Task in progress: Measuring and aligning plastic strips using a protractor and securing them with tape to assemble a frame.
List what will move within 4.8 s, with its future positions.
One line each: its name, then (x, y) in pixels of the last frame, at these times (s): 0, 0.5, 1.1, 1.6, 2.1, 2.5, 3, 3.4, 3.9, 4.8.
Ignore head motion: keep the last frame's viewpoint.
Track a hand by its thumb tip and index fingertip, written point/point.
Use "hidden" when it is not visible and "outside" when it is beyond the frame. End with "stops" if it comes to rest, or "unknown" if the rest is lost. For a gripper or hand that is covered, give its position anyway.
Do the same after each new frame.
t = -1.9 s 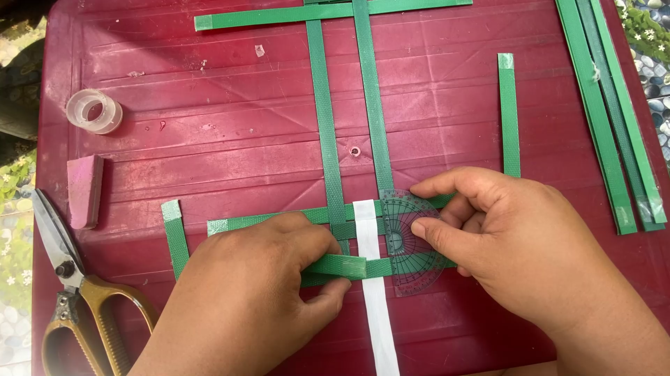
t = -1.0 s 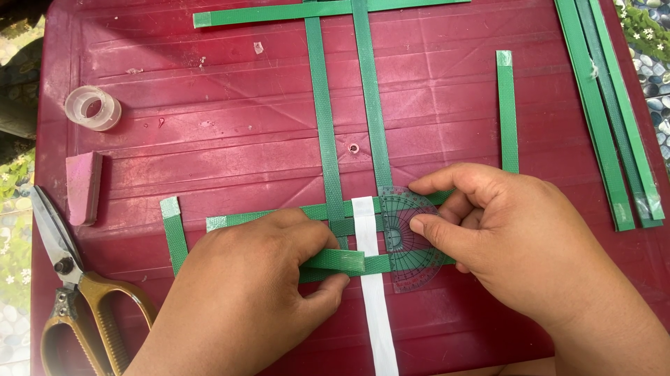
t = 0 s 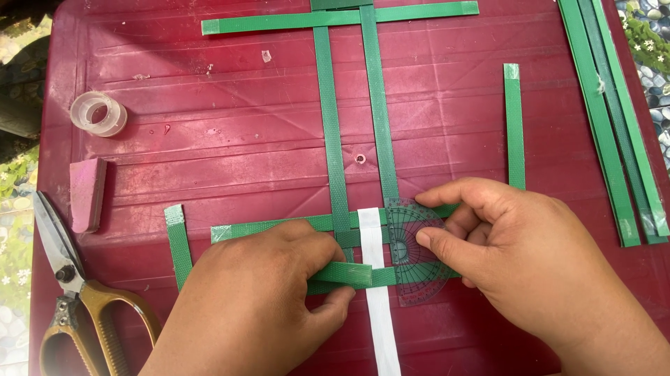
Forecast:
clear plastic protractor: (416, 254) (416, 254) (416, 254) (420, 252) (427, 260) (427, 260) (424, 257) (424, 256) (424, 257) (462, 239)
left hand: (344, 288)/(321, 289) (344, 292)/(331, 283) (345, 289)/(330, 285) (349, 288)/(328, 284) (354, 298)/(330, 285) stops
right hand: (421, 237)/(416, 209) (421, 239)/(416, 210) (423, 239)/(415, 208) (427, 235)/(422, 206) (435, 243)/(427, 217) (432, 246)/(426, 219) (430, 243)/(423, 217) (431, 241)/(424, 215) (430, 243)/(423, 217) (474, 224)/(462, 182)

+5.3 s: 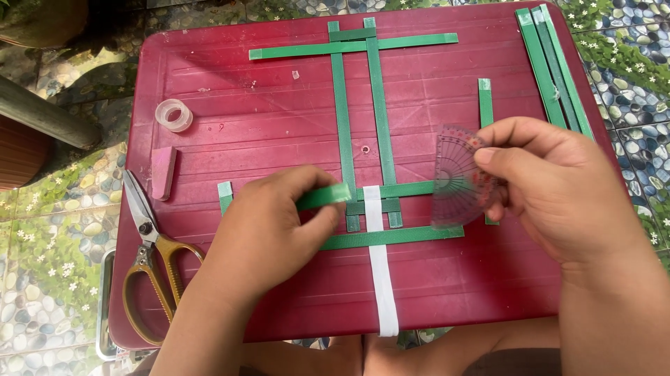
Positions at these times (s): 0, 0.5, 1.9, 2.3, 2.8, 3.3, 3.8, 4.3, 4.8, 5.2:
clear plastic protractor: (461, 175) (493, 182) (529, 188) (512, 213) (456, 265) (455, 259) (472, 248) (514, 218) (519, 217) (538, 239)
short green plastic strip: (319, 196) (291, 150) (302, 147) (302, 149) (309, 151) (293, 141) (251, 158) (237, 156) (234, 151) (196, 155)
medium green plastic strip: (486, 115) (486, 115) (486, 115) (486, 115) (486, 115) (486, 115) (486, 115) (486, 115) (486, 115) (496, 155)
left hand: (333, 211)/(324, 210) (288, 163)/(308, 161) (298, 168)/(307, 157) (298, 168)/(308, 164) (302, 172)/(312, 162) (286, 164)/(299, 155) (269, 167)/(284, 161) (246, 164)/(269, 165) (242, 163)/(266, 159) (220, 171)/(221, 172)
right hand: (479, 157)/(474, 147) (511, 147)/(500, 136) (537, 157)/(517, 153) (500, 177)/(467, 193) (415, 211)/(397, 214) (426, 200)/(398, 207) (452, 188)/(425, 193) (488, 139)/(469, 162) (487, 152)/(495, 171) (490, 185)/(513, 207)

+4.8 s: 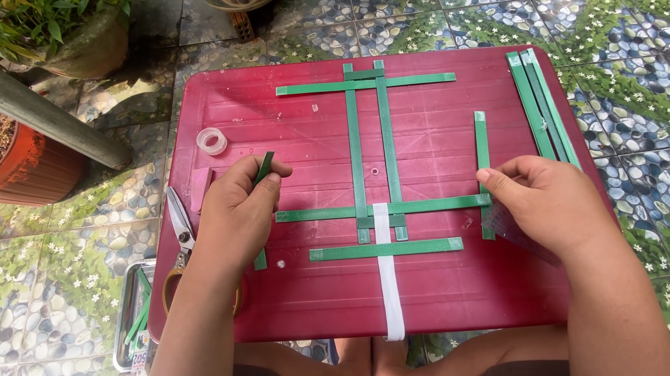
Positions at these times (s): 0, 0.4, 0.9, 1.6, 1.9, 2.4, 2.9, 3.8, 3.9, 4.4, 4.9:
clear plastic protractor: (510, 230) (527, 249) (531, 249) (537, 233) (532, 220) (512, 201) (471, 154) (438, 135) stops
short green plastic strip: (264, 169) (231, 172) (228, 173) (227, 176) (225, 173) (267, 178) (257, 179) (241, 196) (244, 195) (242, 190) (241, 191)
short green plastic strip: (261, 259) (261, 259) (261, 259) (261, 259) (261, 259) (261, 259) (261, 259) (251, 217) (253, 216) (258, 210) (261, 204)
medium green plastic strip: (484, 164) (484, 175) (498, 166) (508, 155) (495, 119) stops
left hand: (270, 179)/(290, 176) (250, 186)/(250, 187) (248, 189)/(241, 184) (252, 192)/(237, 186) (242, 180)/(242, 186) (289, 183)/(294, 193) (275, 181)/(280, 192) (255, 232)/(231, 222) (246, 232)/(234, 221) (249, 225)/(234, 211) (254, 220)/(248, 223)
right hand: (481, 172)/(489, 190) (484, 202)/(507, 222) (502, 206)/(518, 225) (517, 179)/(527, 198) (510, 147)/(502, 170) (512, 137)/(484, 157) (479, 144)/(493, 110) (499, 135)/(497, 118) (495, 135)/(494, 122) (497, 141)/(494, 125) (495, 142)/(488, 127)

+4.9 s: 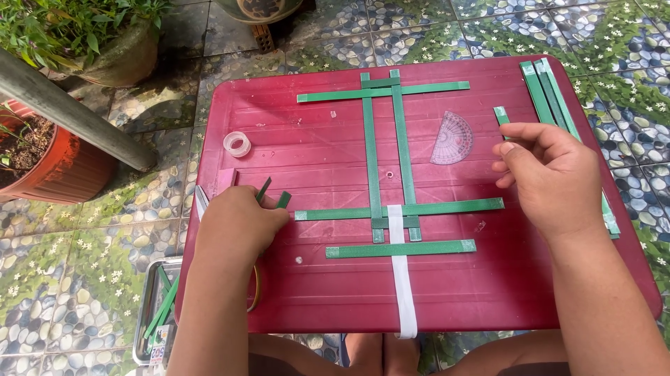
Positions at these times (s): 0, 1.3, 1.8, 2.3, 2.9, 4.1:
short green plastic strip: (263, 190) (345, 211) (346, 211) (346, 211) (345, 211) (350, 204)
short green plastic strip: (283, 202) (353, 215) (356, 215) (357, 215) (357, 216) (344, 215)
left hand: (274, 218)/(268, 221) (350, 217)/(351, 209) (350, 219)/(350, 210) (350, 218)/(351, 209) (349, 219)/(350, 209) (358, 222)/(357, 196)
right hand: (508, 147)/(501, 132) (471, 172)/(463, 160) (458, 199)/(448, 187) (444, 237)/(441, 212) (438, 253)/(436, 234) (445, 214)/(439, 195)

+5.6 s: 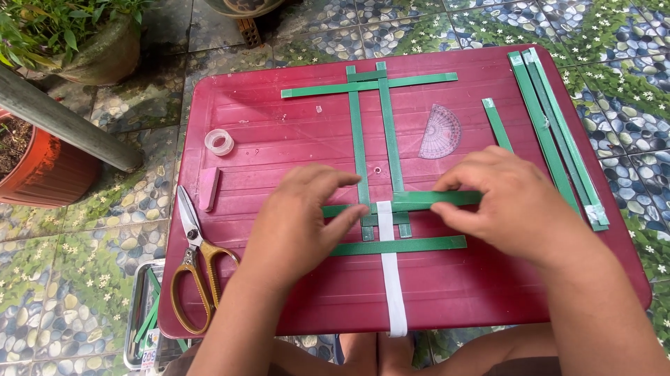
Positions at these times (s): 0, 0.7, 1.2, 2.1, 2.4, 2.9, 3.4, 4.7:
clear plastic protractor: (440, 133) (440, 133) (440, 133) (440, 133) (440, 133) (440, 133) (443, 149) (555, 160)
short green plastic strip: (442, 197) (447, 199) (446, 199) (453, 207) stops
left hand: (365, 211)/(357, 182) (340, 218)/(340, 203) (339, 220)/(341, 203) (299, 199)/(306, 192) (283, 238)/(280, 242) (291, 175)/(289, 179) (288, 180)/(291, 178) (312, 187)/(315, 185)
right hand: (438, 209)/(441, 194) (449, 209)/(446, 195) (440, 212)/(437, 196) (457, 200)/(450, 180) (475, 227)/(473, 230) (462, 147)/(472, 145) (435, 148)/(462, 145) (555, 149)/(559, 119)

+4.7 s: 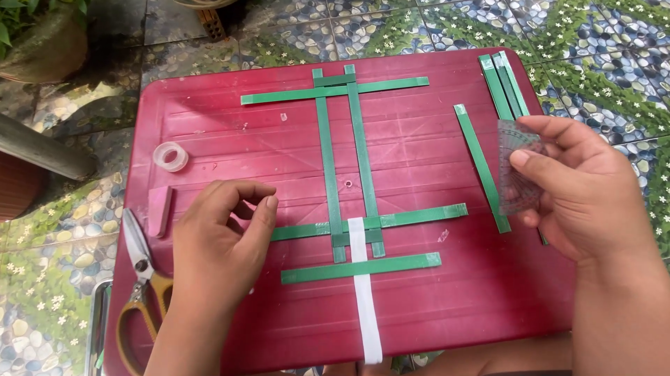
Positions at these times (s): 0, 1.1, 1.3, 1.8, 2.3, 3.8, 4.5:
clear plastic protractor: (518, 170) (468, 165) (468, 168) (442, 175) (332, 233) (256, 244) (265, 227)
left hand: (269, 202)/(273, 199) (266, 197)/(269, 194) (221, 185)/(223, 177) (215, 185)/(226, 175) (310, 239)/(311, 210) (254, 229)/(266, 224) (259, 218)/(266, 216)
right hand: (519, 154)/(522, 123) (495, 155)/(484, 142) (497, 157)/(487, 139) (470, 158)/(463, 145) (357, 220)/(349, 203) (305, 241)/(305, 221) (313, 226)/(313, 209)

